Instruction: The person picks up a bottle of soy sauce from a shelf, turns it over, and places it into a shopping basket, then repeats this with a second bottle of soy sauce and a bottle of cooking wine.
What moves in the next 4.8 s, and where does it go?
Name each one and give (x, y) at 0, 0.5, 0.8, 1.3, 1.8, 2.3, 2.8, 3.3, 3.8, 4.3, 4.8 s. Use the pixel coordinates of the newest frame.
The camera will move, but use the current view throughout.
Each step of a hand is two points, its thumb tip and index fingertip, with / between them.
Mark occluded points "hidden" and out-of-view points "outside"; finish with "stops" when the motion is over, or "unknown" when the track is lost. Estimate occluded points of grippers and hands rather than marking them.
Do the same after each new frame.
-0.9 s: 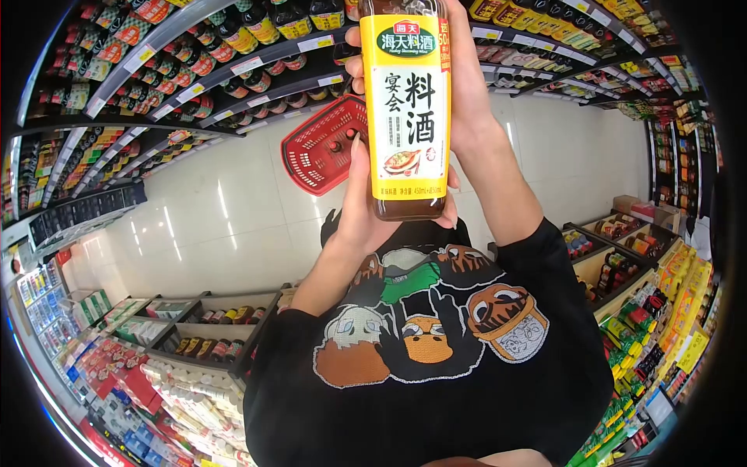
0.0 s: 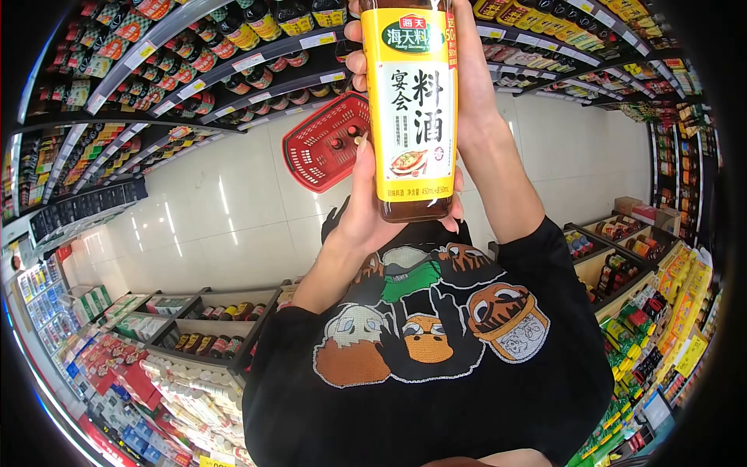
cooking wine bottle with yellow label: (411, 105) (411, 108) (406, 99) (416, 101) (404, 101) (414, 102) (428, 99) (464, 106) (453, 101) (434, 77) (414, 82)
left hand: (327, 138)/(450, 147) (334, 139)/(436, 137) (401, 147)/(408, 132) (409, 153)/(390, 128) (343, 137)/(419, 139) (357, 160)/(410, 143) (373, 168)/(400, 139) (446, 212)/(436, 151) (421, 188)/(403, 131) (399, 165)/(402, 123) (387, 145)/(393, 103)
right hand: outside/(366, 2) outside/(359, 2) (466, 6)/(385, 10) outside/(394, 11) outside/(376, 15) (420, 2)/(364, 27) (480, 15)/(379, 13) (513, 7)/outside outside outside outside

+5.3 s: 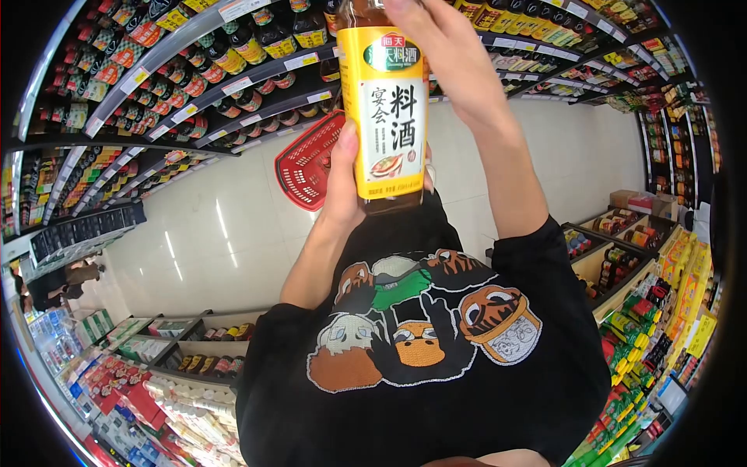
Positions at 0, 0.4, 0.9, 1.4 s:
cooking wine bottle with yellow label: (385, 100) (385, 117) (395, 157) (403, 167)
left hand: (330, 121)/(409, 113) (340, 134)/(431, 164) (381, 187)/(436, 210) (361, 176)/(403, 170)
right hand: outside/(361, 2) outside (426, 21)/(366, 52) (388, 171)/(379, 146)

